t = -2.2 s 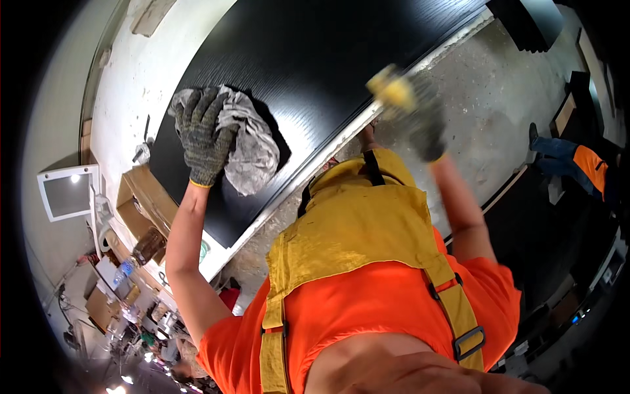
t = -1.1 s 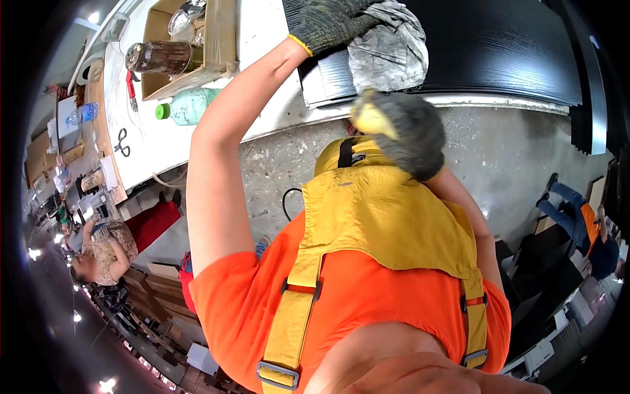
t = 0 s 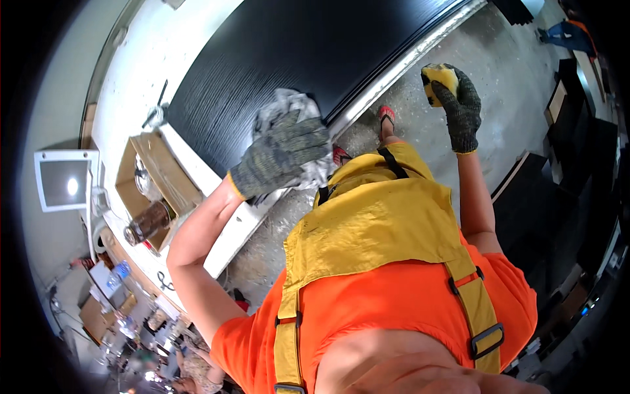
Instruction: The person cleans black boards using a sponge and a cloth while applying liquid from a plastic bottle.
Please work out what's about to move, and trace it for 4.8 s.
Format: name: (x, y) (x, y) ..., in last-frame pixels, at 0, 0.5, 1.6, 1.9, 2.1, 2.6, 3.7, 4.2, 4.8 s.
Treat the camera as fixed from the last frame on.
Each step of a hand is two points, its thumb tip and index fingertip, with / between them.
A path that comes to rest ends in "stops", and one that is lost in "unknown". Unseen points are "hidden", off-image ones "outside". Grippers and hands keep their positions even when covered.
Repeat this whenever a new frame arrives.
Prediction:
grey crumpled cloth: (293, 133) (429, 19) (430, 2) (379, 34) (367, 61) outside (465, 8) (423, 39) (301, 159)
yellow and black sponge: (439, 83) (489, 90) outside outside outside outside outside hidden hidden
black wood-grain board: (300, 54) (300, 54) (300, 54) (300, 54) (300, 54) (353, 16) (351, 29) (334, 46) (315, 61)
left hand: (305, 166)/(323, 143) (435, 26)/(451, 20) outside outside outside outside outside outside (241, 14)/(222, 12)
right hand: (436, 84)/(446, 69) (488, 89)/(494, 83) outside (367, 50)/(358, 27) (367, 80)/(358, 59) outside outside (423, 46)/(413, 25) (300, 165)/(286, 152)

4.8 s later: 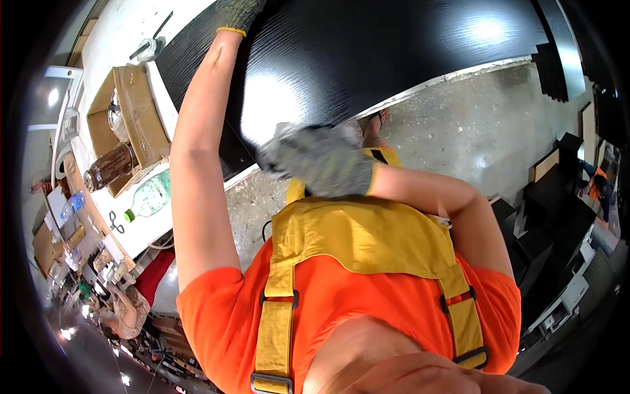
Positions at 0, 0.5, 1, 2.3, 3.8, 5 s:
grey crumpled cloth: (295, 148) (441, 70) (329, 93) (501, 39) (524, 22) (513, 1)
black wood-grain board: (345, 44) (358, 45) (421, 4) (437, 0) (432, 3) (427, 8)
right hand: (293, 153)/(283, 135) (436, 65)/(434, 36) (321, 101)/(300, 69) (507, 41)/(517, 24) outside outside

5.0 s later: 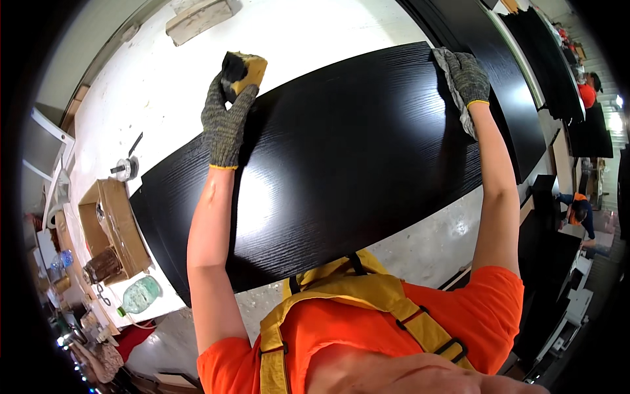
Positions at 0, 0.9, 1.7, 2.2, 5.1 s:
grey crumpled cloth: (453, 87) (455, 82) (431, 100) (241, 138) (172, 190)
yellow and black sponge: (243, 74) (261, 115) (221, 105) (134, 166) (279, 228)
black wood-grain board: (335, 163) (347, 162) (287, 184) (275, 194) (255, 212)
left hand: (255, 88)/(228, 77) (270, 130)/(244, 114) (245, 115)/(208, 116) (145, 155)/(136, 170) (284, 246)/(270, 216)
right hand: (448, 55)/(450, 50) (445, 61)/(442, 51) (408, 63)/(417, 58) (174, 141)/(176, 133) (175, 186)/(158, 195)

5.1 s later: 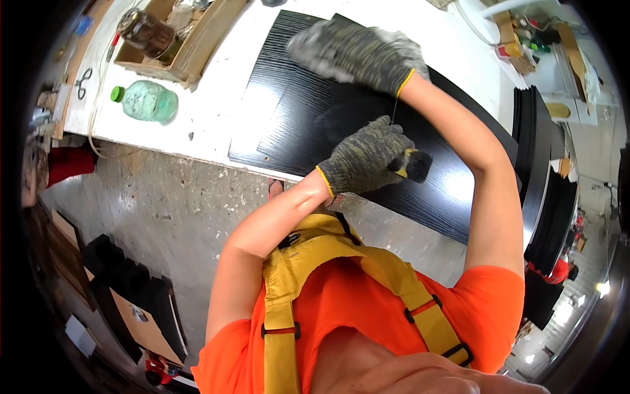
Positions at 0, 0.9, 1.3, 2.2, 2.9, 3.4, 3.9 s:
grey crumpled cloth: (340, 51) (505, 177) (384, 129) (518, 257) (312, 143) (458, 242) (431, 174)
yellow and black sponge: (411, 164) (343, 66) (308, 9) (330, 27) (341, 25) (334, 24) (423, 42)
black wood-grain board: (404, 138) (406, 136) (427, 150) (407, 147) (406, 158) (400, 153) (439, 154)
left hand: (398, 178)/(413, 151) (360, 94)/(341, 65) (307, 25)/(306, 20) (323, 40)/(322, 24) (341, 36)/(332, 20) (333, 34)/(323, 21) (429, 52)/(412, 35)
right hand: (344, 52)/(325, 40) (507, 169)/(513, 159) (322, 118)/(324, 97) (512, 246)/(521, 235) (291, 154)/(292, 131) (469, 231)/(485, 225) (421, 168)/(433, 153)

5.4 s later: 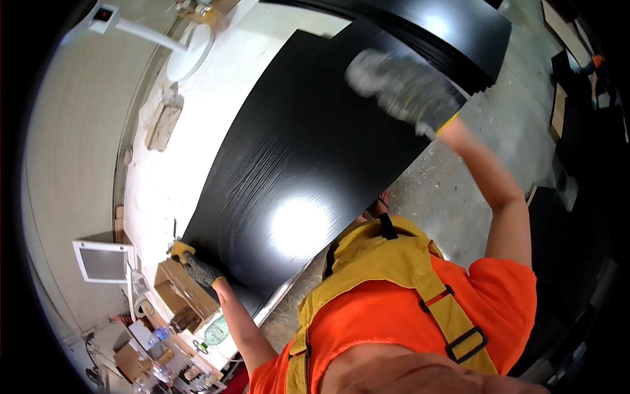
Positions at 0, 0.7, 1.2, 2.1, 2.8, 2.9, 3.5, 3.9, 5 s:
grey crumpled cloth: (386, 84) (485, 163) (524, 187) (557, 158) (505, 77) (505, 75) (544, 81) (497, 11) (478, 17)
yellow and black sponge: (180, 251) (171, 217) (145, 138) outside outside outside (468, 5) outside outside
black wood-grain board: (310, 158) (320, 202) (363, 152) (438, 39) (403, 7) (402, 6) (413, 11) outside outside
left hand: (189, 250)/(185, 247) (173, 223)/(172, 222) (148, 148)/(149, 141) (408, 1)/outside outside outside (470, 10)/outside outside (449, 4)/outside
right hand: (393, 89)/(388, 72) (480, 145)/(491, 133) (534, 168)/(537, 158) (560, 146)/(555, 144) (514, 51)/(506, 56) (513, 51)/(506, 55) (551, 66)/(541, 59) (504, 21)/(498, 4) outside

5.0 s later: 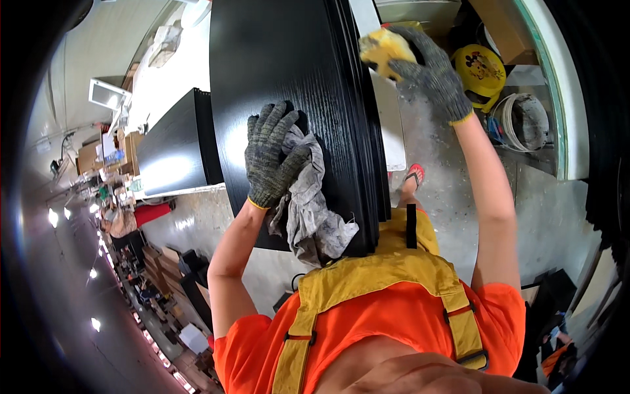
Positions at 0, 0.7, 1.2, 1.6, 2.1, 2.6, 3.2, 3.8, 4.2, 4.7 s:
grey crumpled cloth: (308, 197) (309, 197) (307, 194) (308, 195) (309, 197) (309, 199) (297, 202) (323, 178) (312, 13) (332, 107)
yellow and black sponge: (385, 52) (359, 44) (361, 75) (342, 6) (382, 113) (365, 135) (331, 148) (214, 115) (217, 111) (217, 110)
black wood-grain board: (285, 89) (285, 89) (285, 89) (285, 89) (285, 89) (285, 89) (285, 89) (285, 89) (293, 99) (291, 104)
left hand: (306, 148)/(296, 115) (304, 150)/(296, 119) (303, 152)/(296, 120) (302, 151)/(296, 119) (304, 152)/(296, 121) (303, 151)/(294, 122) (312, 191)/(285, 146) (217, 116)/(211, 114) (224, 113)/(214, 110) (224, 113)/(214, 111)
right hand: (388, 64)/(390, 30) (365, 57)/(352, 26) (363, 91)/(347, 60) (339, 1)/outside (395, 122)/(369, 87) (363, 146)/(349, 119) (351, 179)/(348, 114) (328, 216)/(304, 201) outside (342, 115)/(328, 91)

